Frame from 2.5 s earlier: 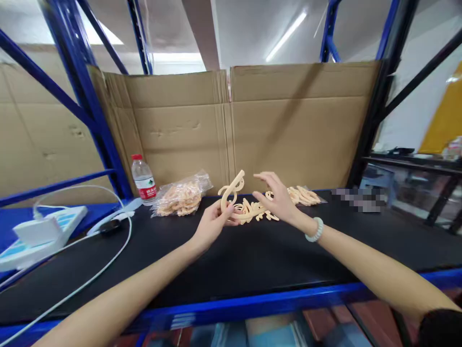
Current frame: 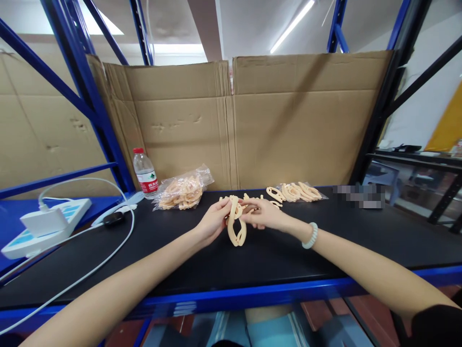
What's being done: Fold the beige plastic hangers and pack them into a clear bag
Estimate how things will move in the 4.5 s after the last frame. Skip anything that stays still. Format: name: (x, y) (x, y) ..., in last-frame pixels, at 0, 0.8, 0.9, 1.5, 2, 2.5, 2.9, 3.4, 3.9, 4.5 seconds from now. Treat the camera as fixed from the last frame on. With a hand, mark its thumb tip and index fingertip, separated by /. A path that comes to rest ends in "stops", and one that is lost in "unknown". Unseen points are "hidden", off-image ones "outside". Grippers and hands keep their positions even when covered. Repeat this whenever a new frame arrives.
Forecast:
beige plastic folding hanger: (236, 222) (226, 202) (225, 200) (229, 201) (218, 199) (218, 202) (225, 203) (242, 214) (239, 213) (230, 243)
left hand: (237, 201)/(241, 203) (229, 202)/(224, 200) (227, 201)/(223, 200) (235, 203)/(232, 204) (223, 201)/(227, 202) (222, 204)/(225, 205) (228, 203)/(231, 204) (245, 216)/(246, 203) (233, 208)/(236, 203) (238, 221)/(241, 220)
right hand: (242, 216)/(238, 205) (250, 204)/(250, 203) (251, 202)/(251, 201) (255, 210)/(253, 217) (259, 199)/(255, 203) (250, 206)/(242, 208) (251, 207)/(240, 208) (244, 204)/(243, 201) (249, 199)/(246, 197) (240, 214)/(244, 222)

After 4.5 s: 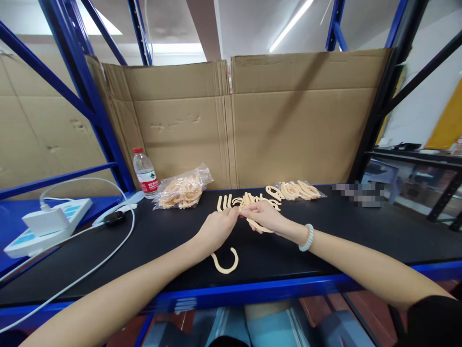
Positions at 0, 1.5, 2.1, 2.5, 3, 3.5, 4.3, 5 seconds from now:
beige plastic folding hanger: (230, 241) (230, 208) (229, 215) (229, 214) (218, 204) (220, 207) hidden hidden
left hand: (238, 219)/(240, 218) (217, 197)/(216, 199) (243, 222)/(240, 218) (238, 221)/(237, 225) (225, 211)/(231, 212) (221, 215)/(226, 216) (229, 213)/(231, 211) (232, 215)/(235, 208)
right hand: (239, 212)/(244, 220) (248, 212)/(250, 213) (244, 218)/(249, 219) (241, 226)/(244, 223) (252, 195)/(253, 197) (236, 202)/(234, 205) (243, 216)/(241, 216) (283, 186)/(283, 189)

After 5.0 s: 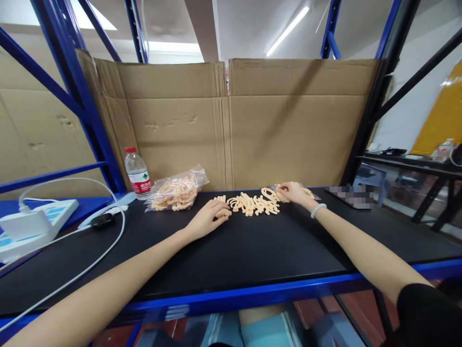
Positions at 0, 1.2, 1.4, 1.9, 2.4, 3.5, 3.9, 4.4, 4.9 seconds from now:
beige plastic folding hanger: (271, 195) (269, 187) (272, 182) (243, 226) (229, 204) (223, 240) (222, 240) (221, 240) (220, 231)
left hand: (228, 217)/(231, 211) (230, 215)/(235, 210) (230, 214)/(234, 205) (248, 232)/(246, 224) (231, 204)/(224, 205) (241, 223)/(242, 236) (240, 222)/(239, 237) (240, 221)/(238, 234) (235, 213)/(237, 216)
right hand: (279, 189)/(278, 191) (269, 189)/(271, 192) (271, 181)/(272, 180) (252, 224)/(241, 210) (253, 212)/(253, 212) (240, 220)/(241, 220) (239, 221)/(243, 221) (240, 219)/(244, 221) (264, 190)/(261, 192)

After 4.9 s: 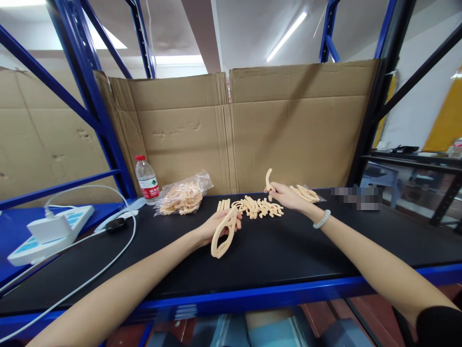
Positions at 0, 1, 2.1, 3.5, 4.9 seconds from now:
beige plastic folding hanger: (224, 232) (240, 221) (216, 203) (238, 219) (229, 239)
left hand: (239, 216)/(241, 219) (240, 215)/(237, 211) (219, 200)/(216, 202) (243, 220)/(241, 210) (231, 227)/(237, 228)
right hand: (267, 192)/(264, 195) (246, 215)/(248, 215) (262, 195)/(259, 199) (241, 211)/(243, 209) (240, 225)/(246, 229)

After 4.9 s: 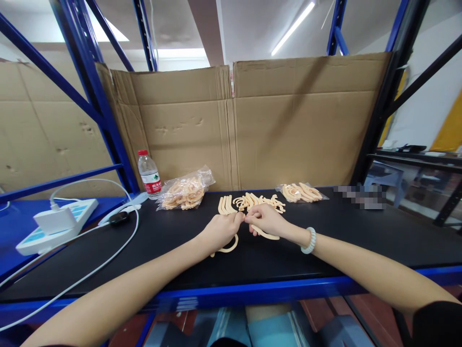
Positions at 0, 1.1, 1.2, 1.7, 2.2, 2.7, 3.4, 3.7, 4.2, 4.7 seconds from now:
beige plastic folding hanger: (231, 234) (235, 218) (235, 219) (236, 219) (231, 217) (226, 209) (224, 208) hidden hidden hidden
left hand: (233, 223)/(239, 224) (229, 197)/(225, 204) (229, 197)/(225, 204) (238, 211)/(239, 201) (244, 223)/(242, 226) (233, 219)/(240, 225) (220, 213)/(228, 209) (233, 215)/(232, 202) (231, 213)/(229, 202) (232, 213)/(230, 207)
right hand: (242, 220)/(248, 225) (260, 205)/(250, 202) (250, 227)/(241, 220) (247, 224)/(254, 222) (244, 228)/(254, 224) (247, 214)/(253, 219) (239, 203)/(239, 204) (252, 194)/(249, 192) (271, 213)/(268, 205) (267, 210)/(269, 210)

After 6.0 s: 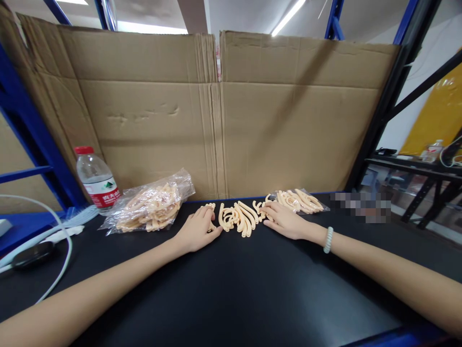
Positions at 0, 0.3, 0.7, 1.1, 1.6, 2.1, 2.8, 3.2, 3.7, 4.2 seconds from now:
curved beige plastic hanger arm: hidden hidden hidden hidden hidden hidden (217, 215) (217, 214) (216, 237) (222, 244)
beige plastic hanger hook: hidden hidden hidden hidden hidden (238, 204) (253, 202) (259, 205) (249, 231) (247, 238)
left hand: (222, 226)/(216, 220) (221, 227)/(218, 215) (223, 244)/(222, 225) (204, 227)/(208, 217) (222, 231)/(226, 224) (228, 229)/(228, 230) (219, 232)/(226, 234) (223, 232)/(219, 220) (235, 249)/(226, 241) (240, 257)/(231, 249)
right hand: (265, 222)/(260, 214) (261, 204)/(258, 202) (239, 231)/(241, 222) (248, 209)/(248, 212) (231, 224)/(225, 217) (235, 205)/(234, 204) (260, 202)/(258, 204) (251, 224)/(253, 221) (244, 250)/(244, 247) (241, 257)/(244, 251)

